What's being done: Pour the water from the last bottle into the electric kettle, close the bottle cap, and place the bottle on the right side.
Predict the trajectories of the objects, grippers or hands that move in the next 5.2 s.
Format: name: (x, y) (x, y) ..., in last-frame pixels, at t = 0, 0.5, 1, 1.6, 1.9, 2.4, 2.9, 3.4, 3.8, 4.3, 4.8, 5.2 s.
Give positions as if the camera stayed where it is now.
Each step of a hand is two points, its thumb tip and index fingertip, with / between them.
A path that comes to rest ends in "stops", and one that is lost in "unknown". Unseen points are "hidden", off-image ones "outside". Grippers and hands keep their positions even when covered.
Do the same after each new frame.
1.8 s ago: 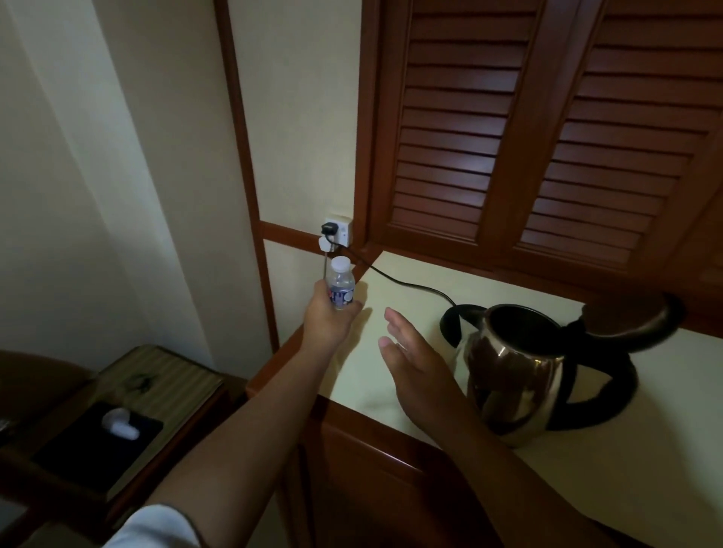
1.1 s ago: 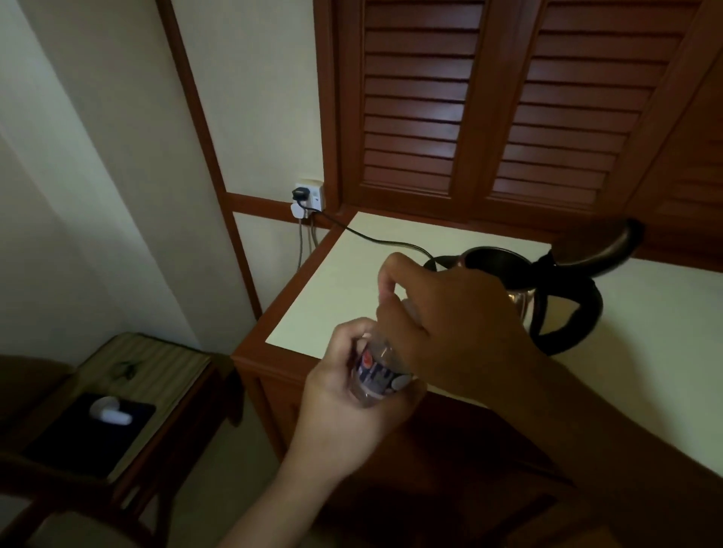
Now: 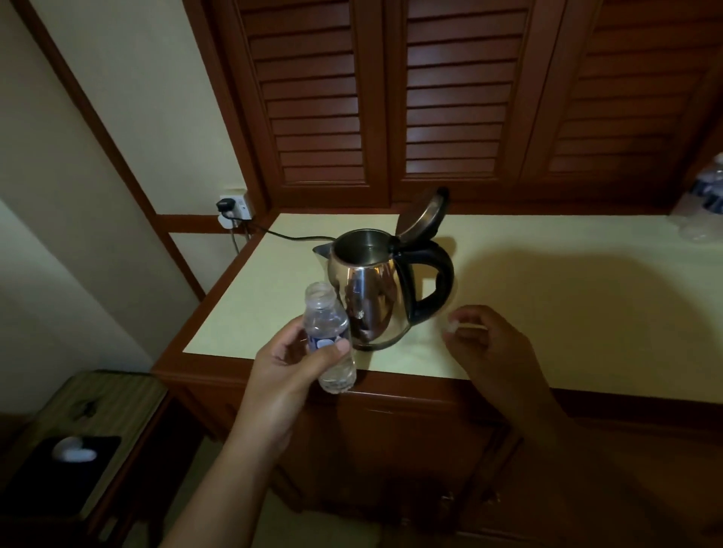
small clear plastic water bottle with blue label: (329, 339) (298, 314) (290, 244) (297, 232) (300, 228) (303, 220) (315, 202) (315, 199) (303, 207) (299, 280) (307, 391) (301, 409)
white plastic bottle cap: (451, 327) hidden hidden hidden hidden hidden hidden hidden hidden hidden (360, 347) (344, 363)
left hand: (344, 345)/(338, 312) (312, 320)/(309, 290) (312, 256)/(295, 219) (307, 246)/(307, 201) (304, 247)/(314, 203) (301, 247)/(321, 204) (317, 230)/(340, 199) (309, 234)/(340, 204) (292, 234)/(324, 203) (317, 291)/(296, 259) (334, 410)/(324, 359) (321, 423)/(326, 377)
right hand: (445, 333)/(449, 320) (430, 352)/(436, 343) (422, 346)/(462, 316) (426, 344)/(448, 318) (429, 345)/(438, 324) (431, 345)/(436, 319) (437, 347)/(439, 329) (439, 347)/(441, 330) (441, 348)/(442, 331) (437, 350)/(440, 337) (354, 363)/(361, 307) (350, 376)/(338, 344)

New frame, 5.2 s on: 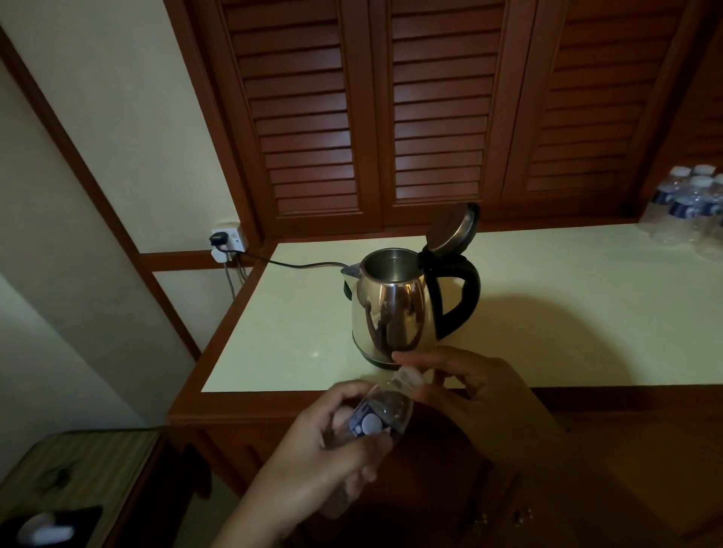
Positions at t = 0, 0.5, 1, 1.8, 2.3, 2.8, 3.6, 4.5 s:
small clear plastic water bottle with blue label: (368, 429) (361, 435) (351, 416) (384, 382) (404, 361) (507, 358) outside (711, 228)
white plastic bottle cap: (409, 376) (411, 375) (412, 355) (443, 336) (460, 325) (561, 310) outside (721, 199)
left hand: (394, 441)/(386, 394) (376, 418)/(386, 414) (366, 374)/(401, 395) unknown
right hand: (417, 388)/(400, 357) (422, 390)/(400, 349) (424, 367)/(398, 330) (413, 325)/(433, 357) (443, 317)/(455, 352) (540, 312)/(540, 296) outside outside

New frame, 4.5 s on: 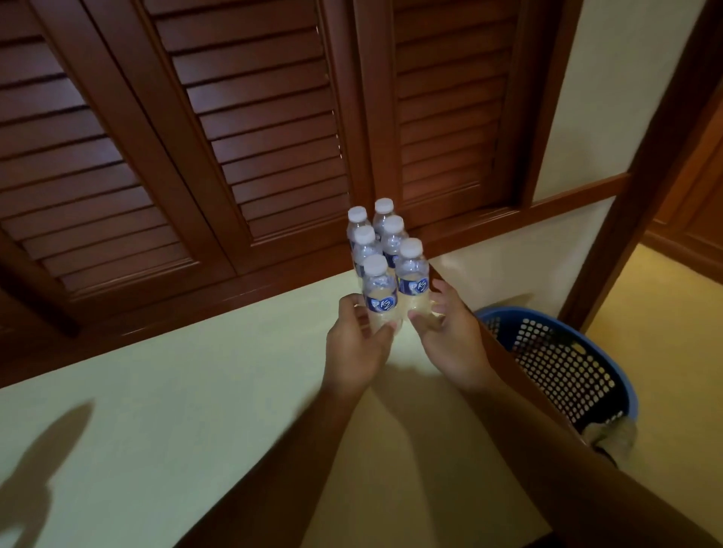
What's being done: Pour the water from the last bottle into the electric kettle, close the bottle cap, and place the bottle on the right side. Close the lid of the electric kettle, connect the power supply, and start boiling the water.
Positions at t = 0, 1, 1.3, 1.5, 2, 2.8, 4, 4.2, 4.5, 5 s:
left hand: (393, 321)/(370, 303) (349, 357)/(335, 333) (223, 491)/(217, 444) outside outside outside outside outside outside outside
right hand: (410, 312)/(434, 283) (400, 350)/(410, 319) (254, 486)/(239, 443) outside outside outside outside outside outside outside

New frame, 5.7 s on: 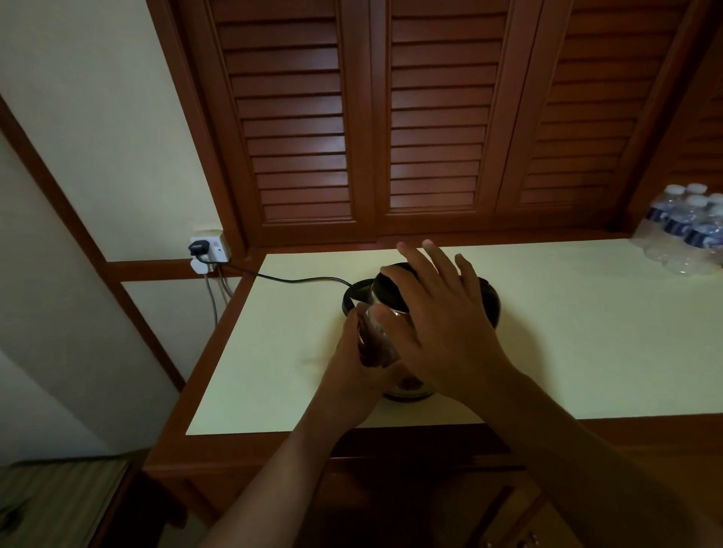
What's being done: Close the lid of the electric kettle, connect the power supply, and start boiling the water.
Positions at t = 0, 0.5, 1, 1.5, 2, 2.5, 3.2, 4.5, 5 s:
steel electric kettle with black handle and lid: (401, 337) (407, 333) (406, 331) (405, 335) (387, 277) (375, 263) stops
left hand: (409, 359)/(378, 308) (411, 365)/(387, 309) (434, 366)/(391, 305) (446, 370)/(387, 306) (427, 305)/(362, 246) (395, 284)/(355, 239) (386, 280)/(354, 235) (387, 285)/(350, 241) (384, 291)/(355, 243)
right hand: (377, 301)/(387, 279) (451, 276)/(463, 243) (466, 300)/(466, 293) (465, 309)/(459, 303) (446, 253)/(442, 247) (421, 241)/(417, 231) (419, 242)/(415, 236) (425, 243)/(416, 237) (429, 243)/(419, 238)

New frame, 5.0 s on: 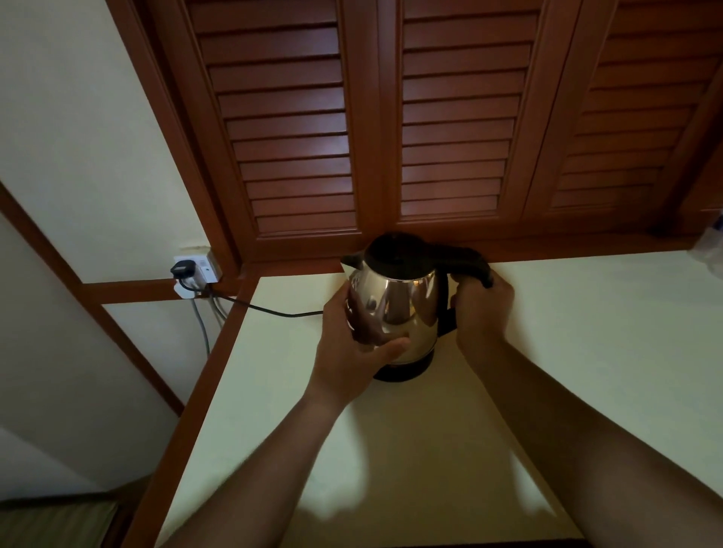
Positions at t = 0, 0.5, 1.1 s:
left hand: (405, 343)/(367, 283) (407, 347)/(358, 288) (394, 346)/(371, 307)
right hand: (461, 279)/(448, 272) (460, 278)/(447, 272) (458, 282)/(463, 245)

